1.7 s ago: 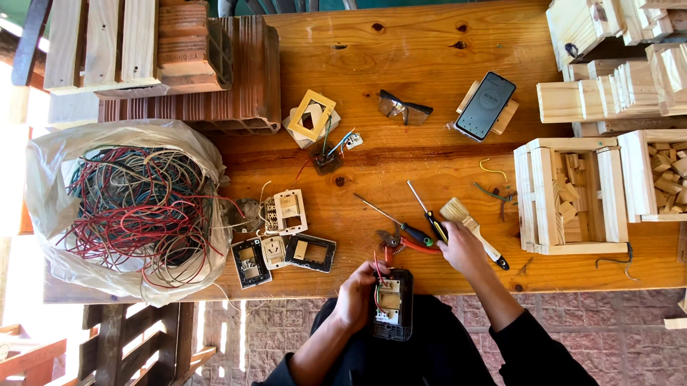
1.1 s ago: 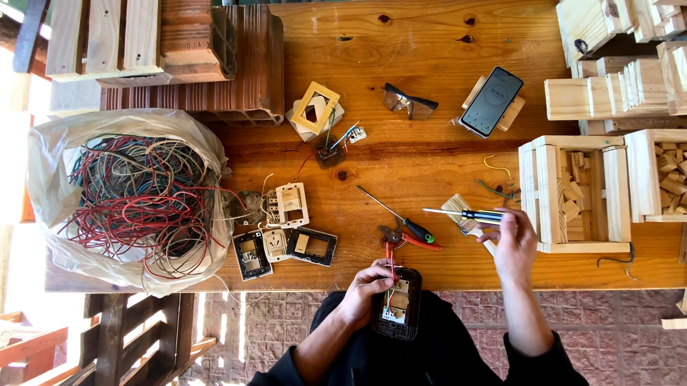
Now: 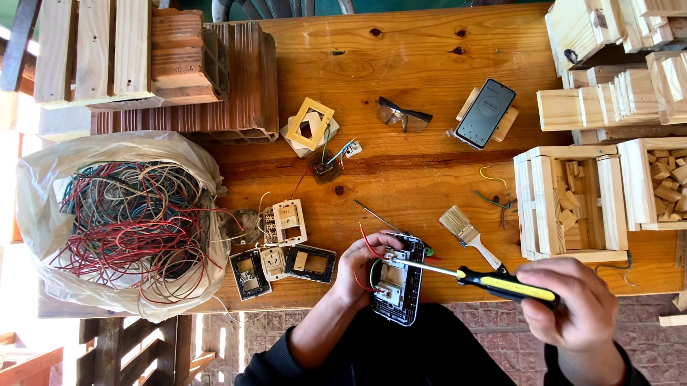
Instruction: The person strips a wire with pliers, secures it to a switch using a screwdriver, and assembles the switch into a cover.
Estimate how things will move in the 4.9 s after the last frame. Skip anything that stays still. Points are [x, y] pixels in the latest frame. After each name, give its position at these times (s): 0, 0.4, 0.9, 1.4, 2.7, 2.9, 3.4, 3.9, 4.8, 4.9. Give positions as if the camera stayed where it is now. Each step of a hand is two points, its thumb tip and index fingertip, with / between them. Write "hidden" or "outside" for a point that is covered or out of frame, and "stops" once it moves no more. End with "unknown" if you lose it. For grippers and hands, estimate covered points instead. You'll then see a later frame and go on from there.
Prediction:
black switch plate with red and green wires: [396, 278] [398, 274] [401, 279] [405, 278] [405, 273] [400, 271] [402, 272] [399, 269] [396, 257] [397, 258]
yellow and black screwdriver: [488, 281] [494, 279] [502, 282] [507, 279] [502, 272] [496, 272] [498, 270] [492, 268] [485, 257] [486, 257]
left hand: [384, 249]/[400, 247] [385, 246]/[400, 244] [388, 247]/[404, 246] [392, 247]/[407, 246] [391, 244]/[406, 241] [384, 242]/[399, 239] [388, 242]/[403, 240] [386, 238]/[401, 237] [385, 228]/[398, 227] [385, 229]/[398, 227]
right hand: [527, 303]/[527, 273] [538, 302]/[535, 274] [560, 311]/[550, 276] [563, 310]/[554, 266] [544, 301]/[538, 265] [532, 294]/[539, 258] [537, 303]/[544, 241] [531, 290]/[539, 269] [513, 276]/[527, 243] [513, 280]/[519, 241]

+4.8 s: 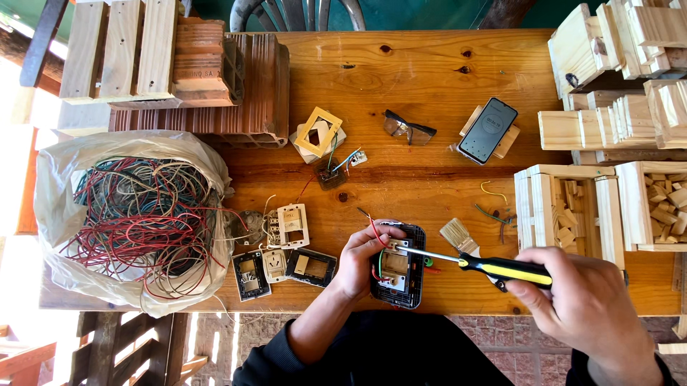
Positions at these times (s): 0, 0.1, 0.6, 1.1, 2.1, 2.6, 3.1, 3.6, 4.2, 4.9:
black switch plate with red and green wires: [398, 264] [399, 265] [402, 267] [407, 272] [398, 265] [401, 268] [397, 272] [404, 279] [398, 281] [401, 288]
yellow and black screwdriver: [485, 266] [486, 266] [492, 263] [496, 277] [488, 278] [491, 283] [485, 281] [492, 291] [486, 291] [483, 298]
left hand: [388, 236]/[401, 235] [389, 236]/[401, 235] [394, 237]/[406, 237] [402, 245]/[415, 244] [394, 238]/[407, 240] [397, 245]/[411, 246] [391, 247]/[405, 246] [398, 257]/[414, 255] [392, 259]/[407, 257] [395, 265]/[410, 264]
right hand: [512, 287]/[526, 255] [512, 291]/[519, 253] [519, 275]/[541, 265] [520, 305]/[530, 269] [510, 296]/[522, 277] [519, 288]/[517, 294] [512, 301]/[514, 276] [517, 299]/[519, 314] [503, 319]/[503, 289] [506, 303]/[532, 336]

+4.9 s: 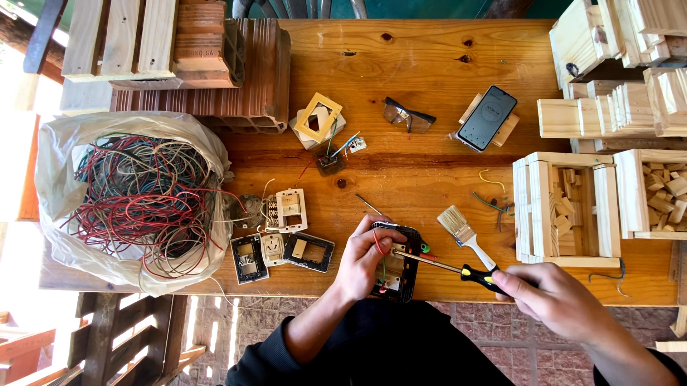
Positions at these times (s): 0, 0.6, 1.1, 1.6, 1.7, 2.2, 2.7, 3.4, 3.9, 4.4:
black switch plate with red and green wires: [395, 263] [395, 256] [392, 250] [395, 250] [396, 250] [387, 237] [372, 228] [363, 204] [366, 178] [365, 176]
yellow and black screwdriver: [477, 276] [474, 276] [463, 269] [467, 266] [468, 268] [469, 274] [426, 217] [418, 211] stops
left hand: [389, 240]/[404, 240] [388, 236]/[402, 235] [387, 229]/[402, 229] [392, 230]/[408, 231] [393, 232]/[409, 232] [381, 224]/[394, 221] [363, 224]/[365, 200] [355, 192]/[346, 175] [343, 226]/[337, 210] [441, 280]/[433, 278]
right hand: [498, 280]/[523, 311] [500, 277]/[483, 280] [477, 266]/[485, 294] [469, 272]/[467, 262] [471, 272]/[471, 284] [468, 263]/[469, 292] [423, 227]/[435, 222] [379, 210]/[376, 207] [379, 188]/[382, 185] [402, 155]/[401, 156]

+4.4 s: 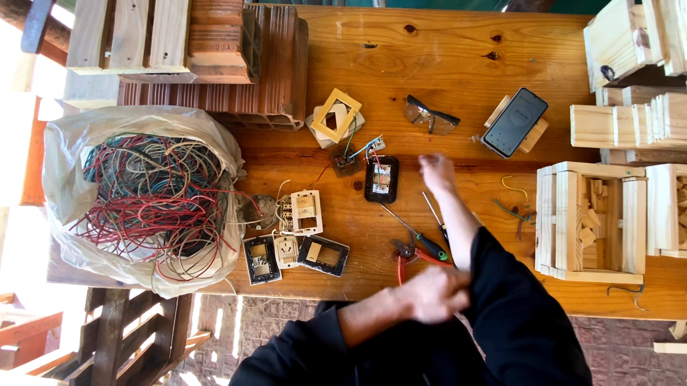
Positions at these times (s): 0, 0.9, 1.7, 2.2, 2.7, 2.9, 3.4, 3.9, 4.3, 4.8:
yellow switch frame: [337, 115] [337, 115] [337, 115] [337, 115] [337, 115] [346, 104] [340, 103] [344, 103] [351, 98] [346, 96]
white rounded switch cover: [323, 135] [323, 135] [323, 135] [323, 135] [323, 135] hidden hidden hidden [348, 114] [345, 123]
left hand: [465, 298]/[456, 295] [363, 213]/[368, 216] [333, 229]/[333, 213] [303, 237]/[307, 214] [325, 139]/[322, 131] [347, 122]/[332, 90] [345, 123]/[321, 84] [343, 127]/[329, 89] [349, 121]/[344, 95] [341, 126]/[347, 114]
right hand: [421, 157]/[421, 158] [319, 370]/[329, 361] [367, 250]/[369, 248] [323, 265]/[329, 250] [365, 210]/[363, 213] [387, 174]/[384, 180] [336, 188]/[345, 166] [337, 187]/[344, 170] [341, 190]/[339, 180] [382, 143]/[375, 130]

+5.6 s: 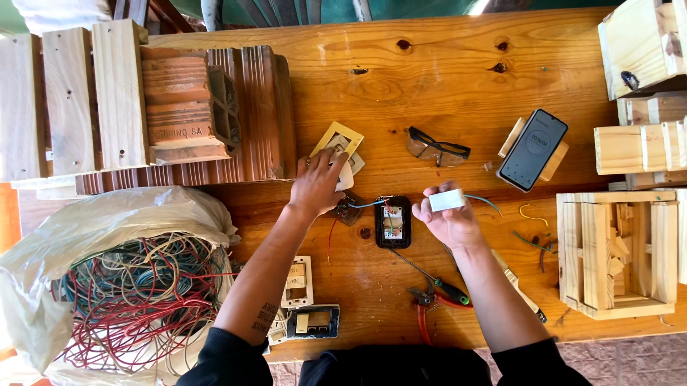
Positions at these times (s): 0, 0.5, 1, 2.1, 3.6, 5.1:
beige switch frame: [348, 159] [348, 159] [345, 157] [333, 178] stops
white rounded switch cover: [342, 177] [343, 185] [347, 181] [386, 246] [434, 325] [426, 308]
white switch module with blue wire: [447, 200] [417, 208] [429, 208] [422, 268] [447, 339] [443, 339]
left hand: [342, 196]/[345, 155] [342, 186]/[342, 157] [347, 199]/[344, 168] [365, 236]/[396, 224] [443, 359]/[446, 308] [416, 316]/[431, 294]
right hand: [443, 214]/[444, 189] [412, 222]/[415, 199] [424, 221]/[426, 199] [429, 285]/[430, 266] [452, 355]/[460, 353] [452, 356]/[454, 350]

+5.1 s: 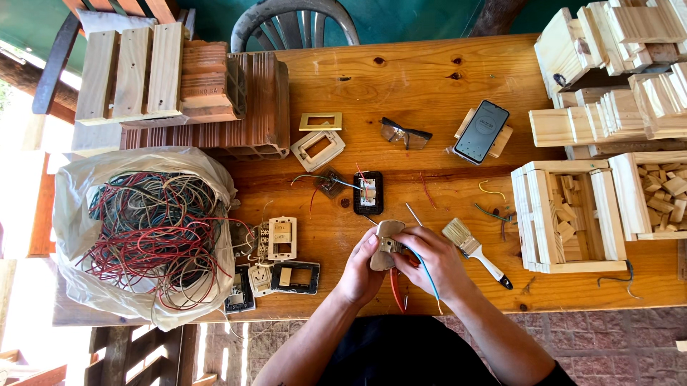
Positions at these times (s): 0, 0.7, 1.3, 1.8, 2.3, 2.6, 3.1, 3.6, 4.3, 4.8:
white rounded switch cover: [386, 243] [404, 246] [383, 235] [391, 237] [391, 235] [389, 232] [387, 231] [382, 232] [370, 218] [373, 208]
white switch module with blue wire: [391, 247] [401, 245] [384, 239] [391, 242] [390, 238] [388, 236] [387, 233] [382, 235] [369, 222] [348, 201]
left hand: [373, 239]/[389, 226] [388, 250]/[385, 221] [374, 252]/[365, 219] [382, 246]/[378, 233] [370, 233]/[379, 230] [368, 230]/[376, 230] [374, 234]/[376, 230] [365, 231]/[369, 230] [354, 217]/[360, 210] [327, 203]/[343, 199]
right hand: [394, 251]/[392, 238] [405, 255]/[412, 241] [458, 208]/[451, 204] [397, 247]/[396, 232] [397, 235]/[399, 226] [396, 230]/[396, 219] [395, 232]/[392, 224] [392, 228]/[388, 221] [385, 213]/[380, 214] [387, 199]/[385, 200]

